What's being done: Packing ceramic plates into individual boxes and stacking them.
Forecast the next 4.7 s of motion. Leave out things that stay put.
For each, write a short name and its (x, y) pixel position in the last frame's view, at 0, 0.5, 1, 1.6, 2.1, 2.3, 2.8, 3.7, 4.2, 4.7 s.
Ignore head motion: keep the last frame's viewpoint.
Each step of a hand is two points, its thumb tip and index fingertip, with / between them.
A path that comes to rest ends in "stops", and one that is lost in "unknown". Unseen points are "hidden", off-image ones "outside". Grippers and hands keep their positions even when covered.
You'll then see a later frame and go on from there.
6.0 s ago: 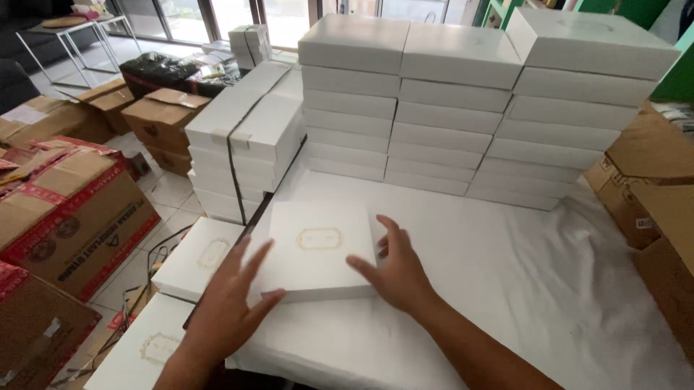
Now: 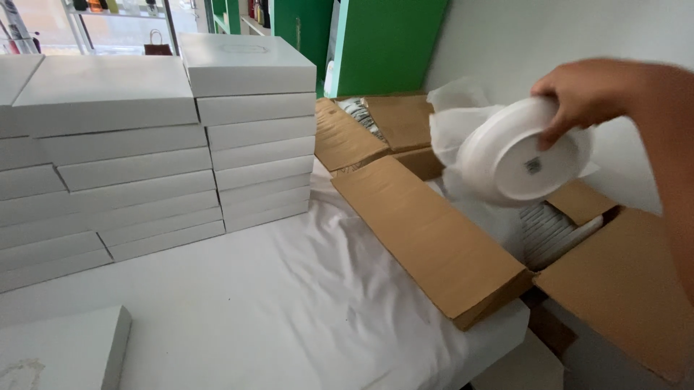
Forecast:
blue floral ceramic plate: (514, 149) (376, 223) (212, 311) (225, 357) (225, 373) (227, 374) (231, 372) (231, 370) (229, 361) (238, 339)
blue floral ceramic plate: (527, 156) (383, 236) (210, 332) (221, 367) hidden hidden hidden hidden (227, 382) (227, 382)
thin translucent white wrapping sheet: (493, 146) hidden hidden hidden hidden hidden hidden hidden hidden outside

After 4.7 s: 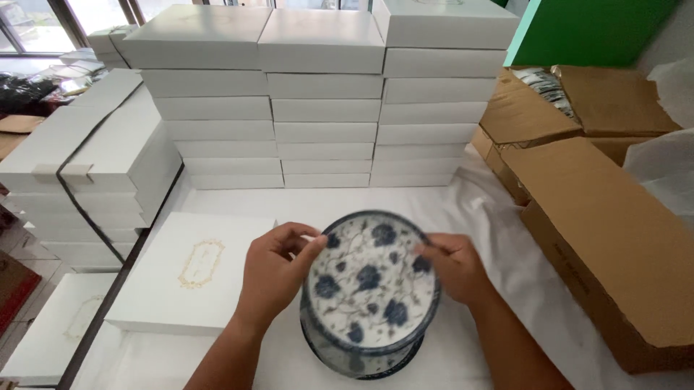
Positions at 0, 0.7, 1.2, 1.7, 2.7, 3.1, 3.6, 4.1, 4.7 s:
blue floral ceramic plate: (371, 282) (444, 221) (443, 226) stops
thin translucent white wrapping sheet: (363, 341) (365, 307) (360, 299) (366, 283) (365, 306) (359, 308) (356, 309) (359, 308) (363, 310)
left hand: (314, 238)/(317, 237) (327, 265)/(311, 261) (316, 258)/(309, 257) (348, 271)/(347, 250) (322, 368)/(321, 367) (291, 344)/(300, 339) (299, 375)/(294, 351) (352, 348)/(343, 281) (362, 386)/(326, 267)
right hand: (417, 249)/(412, 265) (492, 227)/(488, 238) (482, 234)/(497, 235) (393, 251)/(392, 240) (443, 345)/(414, 311) (423, 370)/(408, 306) (416, 329)/(403, 290) (389, 372)/(395, 356) (417, 368)/(432, 361)

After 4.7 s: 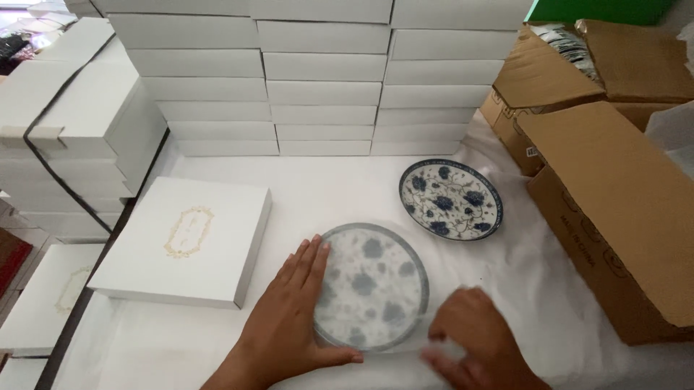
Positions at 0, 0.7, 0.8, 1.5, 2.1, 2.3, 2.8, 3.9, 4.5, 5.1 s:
white gift box with gold emblem: (188, 238) (188, 238) (188, 238) (188, 238) (188, 238) (188, 238) (188, 238) (180, 244) (273, 295) (320, 355)
blue floral ceramic plate: (450, 199) (455, 188) (443, 187) (368, 274) (365, 287) (366, 287) (403, 248) (440, 225) stops
blue floral ceramic plate: (365, 286) (365, 286) (365, 286) (365, 286) (385, 270) (390, 265) (403, 255) hidden hidden hidden
left hand: (365, 363)/(327, 244) (275, 283)/(279, 254) (306, 285)/(300, 273) (347, 355)/(357, 354) (355, 368)/(359, 357) (360, 385)/(339, 321) (348, 379)/(329, 301) (160, 274)/(118, 247) (221, 327)/(214, 284) (273, 381)/(257, 328)
right hand: (421, 346)/(436, 339) (499, 214)/(493, 215) (489, 211)/(482, 202) (430, 269)/(424, 245) (421, 285)/(410, 248) (408, 270)/(430, 238) (446, 249)/(438, 237) (305, 308)/(302, 282) outside/(321, 317) (386, 367)/(381, 305)

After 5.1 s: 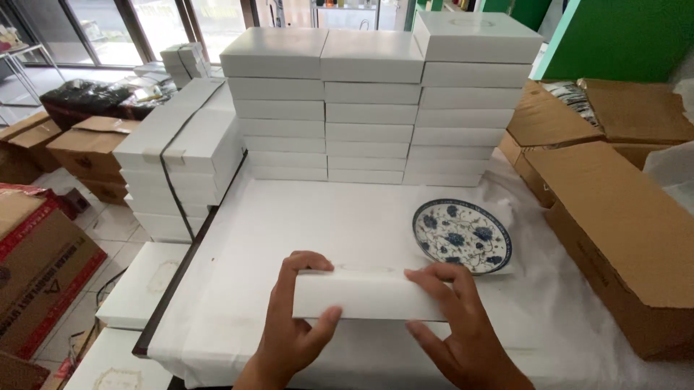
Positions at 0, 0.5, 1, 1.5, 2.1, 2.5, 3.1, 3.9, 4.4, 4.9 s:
white gift box with gold emblem: (367, 290) (366, 291) (366, 288) (365, 275) (353, 274) (363, 273) (309, 227) (331, 221) (333, 223) (334, 228)
blue floral ceramic plate: (461, 236) (461, 236) (461, 236) (461, 236) (461, 236) (461, 236) (461, 236) (453, 230) (432, 241) (417, 249)
thin translucent white wrapping sheet: hidden hidden hidden hidden hidden hidden hidden (463, 229) (447, 240) (436, 249)
left hand: (336, 301)/(326, 267) (338, 330)/(324, 275) (364, 355)/(332, 280) (358, 324)/(322, 316) (319, 277)/(315, 269) (324, 319)/(352, 281) (272, 304)/(285, 285) (381, 296)/(361, 297) (393, 291)/(378, 285) (400, 303)/(396, 266)
right hand: (412, 318)/(409, 273) (404, 329)/(402, 284) (409, 332)/(399, 304) (423, 307)/(409, 288) (402, 271)/(446, 203) (422, 280)/(449, 223) (517, 241)/(517, 245) (499, 243)/(495, 233) (480, 258)/(474, 237) (461, 262)/(457, 249)

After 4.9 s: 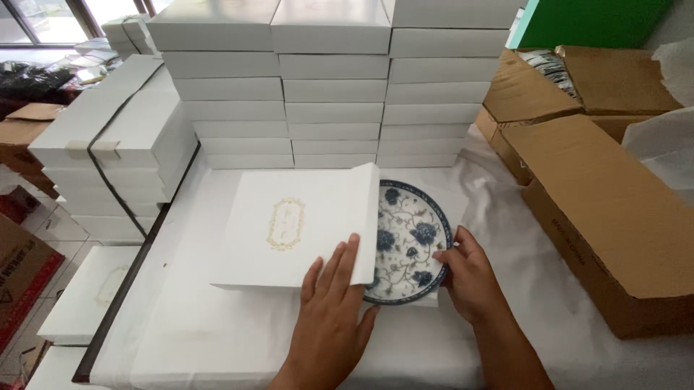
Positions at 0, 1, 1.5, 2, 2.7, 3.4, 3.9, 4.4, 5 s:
white gift box with gold emblem: (295, 230) (364, 243) (365, 256) (362, 241) (371, 214) (351, 204) (351, 202) (355, 199) (353, 206)
blue floral ceramic plate: (393, 242) hidden hidden hidden hidden (352, 172) (353, 179) (360, 176) hidden
blue floral ceramic plate: hidden hidden hidden hidden (376, 231) (351, 183) (353, 194) (360, 192) (355, 197)
left hand: (375, 306)/(368, 266) (299, 256)/(248, 210) (315, 261)/(306, 239) (310, 257)/(324, 250) (305, 241)/(348, 257) (301, 191)/(274, 157) (308, 210)/(285, 167) (291, 196)/(308, 191) (292, 197)/(284, 166)
right hand: (438, 253)/(435, 239) (429, 251)/(424, 223) (418, 274)/(409, 248) (485, 246)/(456, 252) (402, 231)/(395, 188) (376, 208)/(418, 168) (369, 200)/(401, 152) (407, 183)/(409, 153) (413, 187)/(419, 169)

